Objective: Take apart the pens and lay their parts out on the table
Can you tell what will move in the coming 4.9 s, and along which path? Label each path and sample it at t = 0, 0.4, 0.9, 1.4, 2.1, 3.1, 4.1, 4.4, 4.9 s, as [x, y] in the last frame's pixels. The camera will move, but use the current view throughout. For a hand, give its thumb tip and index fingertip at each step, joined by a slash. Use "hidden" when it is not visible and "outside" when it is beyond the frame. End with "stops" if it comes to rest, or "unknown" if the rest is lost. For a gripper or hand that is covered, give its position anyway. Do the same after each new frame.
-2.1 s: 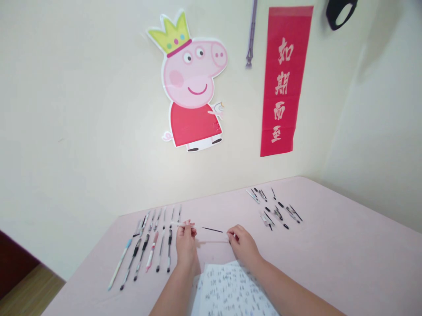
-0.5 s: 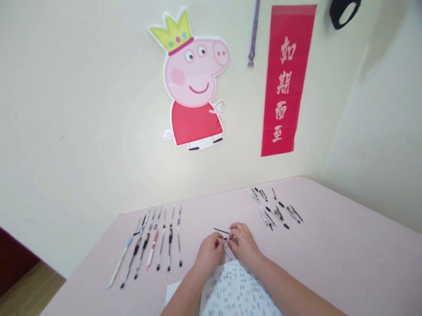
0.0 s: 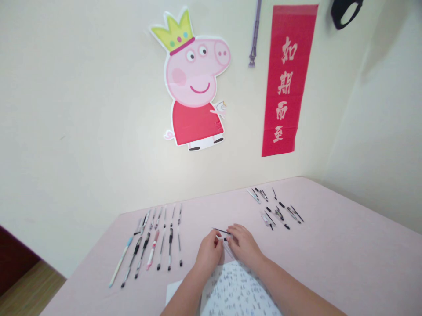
black ink refill: [223, 231] [220, 230] [218, 224] [240, 198] [243, 192] stops
clear pen with black end: [180, 248] [180, 248] [180, 248] [180, 248] [180, 248] [180, 248] hidden hidden [206, 232]
left hand: [220, 241]/[223, 239] [213, 235]/[215, 232] [214, 234]/[215, 232] [214, 234]/[217, 233] [214, 234]/[217, 233] [213, 235]/[216, 233] [180, 238]/[181, 233] [180, 238]/[182, 233] [203, 233]/[206, 227]
right hand: [229, 238]/[225, 231] [225, 248]/[222, 235] [224, 243]/[214, 231] [243, 210]/[237, 201] [244, 200]/[242, 193] [221, 250]/[217, 247] [222, 248]/[219, 251] [222, 249]/[218, 251] [221, 242]/[218, 240]

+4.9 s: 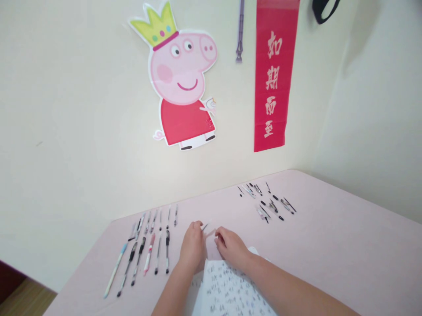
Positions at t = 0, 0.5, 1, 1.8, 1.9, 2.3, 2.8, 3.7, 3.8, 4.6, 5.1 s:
clear pen with black end: [202, 231] [212, 234] [211, 235] [212, 237] [212, 236] [206, 229] [203, 231] [205, 227] stops
left hand: [199, 232]/[203, 226] [215, 235]/[218, 234] [214, 235]/[218, 238] [214, 235]/[218, 235] [214, 235]/[218, 233] [208, 228]/[211, 231] [202, 219]/[205, 220] [207, 226]/[206, 224] [207, 226]/[206, 225] [206, 225]/[202, 229] [206, 226]/[203, 229]
right hand: [218, 240]/[215, 238] [220, 229]/[217, 231] [220, 232]/[215, 227] [219, 231]/[219, 233] [220, 231]/[220, 232] [224, 232]/[220, 231] [219, 235]/[216, 234] [220, 227]/[219, 236] stops

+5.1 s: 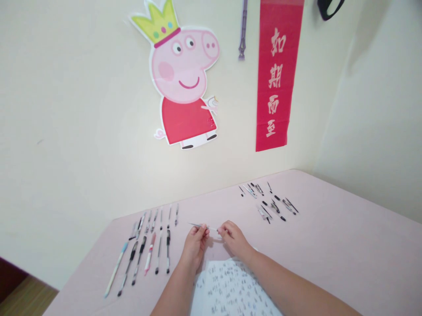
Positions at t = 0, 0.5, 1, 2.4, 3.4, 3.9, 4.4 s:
clear pen with black end: [205, 228] [205, 228] [205, 228] [205, 227] [199, 227] [201, 228] [195, 226]
small black end cap: hidden [219, 230] [219, 231] [220, 230] [218, 239] stops
left hand: [207, 226]/[204, 229] [206, 226]/[204, 228] [207, 226]/[204, 228] [207, 226]/[205, 227] [198, 224]/[197, 226] [203, 224]/[202, 226] [199, 223]/[198, 226]
right hand: [219, 229]/[219, 235] [220, 233]/[219, 232] [221, 232]/[220, 233] [221, 233]/[221, 234] [222, 242]/[219, 241] [222, 237]/[219, 231] [223, 234]/[217, 232]

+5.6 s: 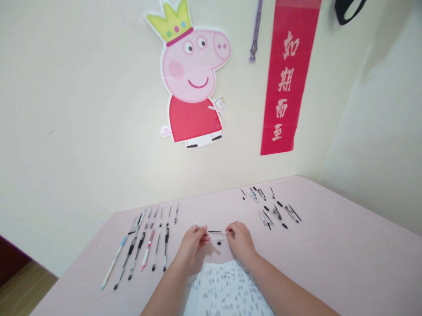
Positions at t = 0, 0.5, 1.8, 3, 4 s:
black ink refill: [216, 232] [215, 233] [209, 233] hidden [226, 198]
left hand: [208, 225]/[205, 233] [215, 228]/[212, 237] [203, 225]/[203, 239] [214, 233]/[211, 247] [216, 239]/[214, 250]
right hand: [231, 232]/[227, 235] [218, 240]/[214, 237] [217, 247]/[208, 238] [213, 249]/[205, 249] [248, 223]/[241, 215]

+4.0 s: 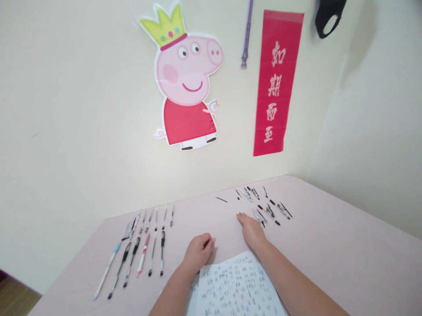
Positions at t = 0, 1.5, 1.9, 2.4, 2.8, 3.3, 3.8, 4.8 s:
left hand: [213, 239]/[211, 251] [213, 236]/[210, 247] [212, 237]/[210, 247] [212, 237]/[209, 248] [212, 237]/[210, 248] [210, 236]/[209, 246] [210, 237]/[209, 246] [186, 221]/[179, 218]
right hand: [243, 223]/[236, 215] [224, 201]/[220, 197] [224, 199]/[222, 195] [225, 201]/[222, 198] [221, 207]/[219, 198] [219, 245]/[215, 245] [214, 258]/[213, 256] [215, 254]/[215, 257]

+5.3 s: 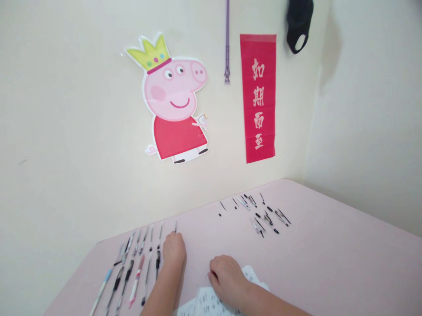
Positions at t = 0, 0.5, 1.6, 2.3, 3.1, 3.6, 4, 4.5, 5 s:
translucent gray pen: [175, 230] [201, 238] [211, 253] stops
left hand: [176, 240]/[180, 242] [194, 252]/[197, 241] [205, 262]/[208, 261] [207, 263]/[210, 265] [208, 260]/[207, 272] [206, 263]/[210, 265] [206, 263]/[209, 265] [204, 259]/[208, 261] [205, 260]/[208, 261]
right hand: [212, 273]/[213, 277] [215, 263]/[213, 267] [219, 243]/[222, 252] [219, 243]/[224, 252] [218, 244]/[218, 248] [218, 243]/[222, 250] [218, 243]/[223, 251] [217, 244]/[219, 246] [217, 243]/[218, 247]

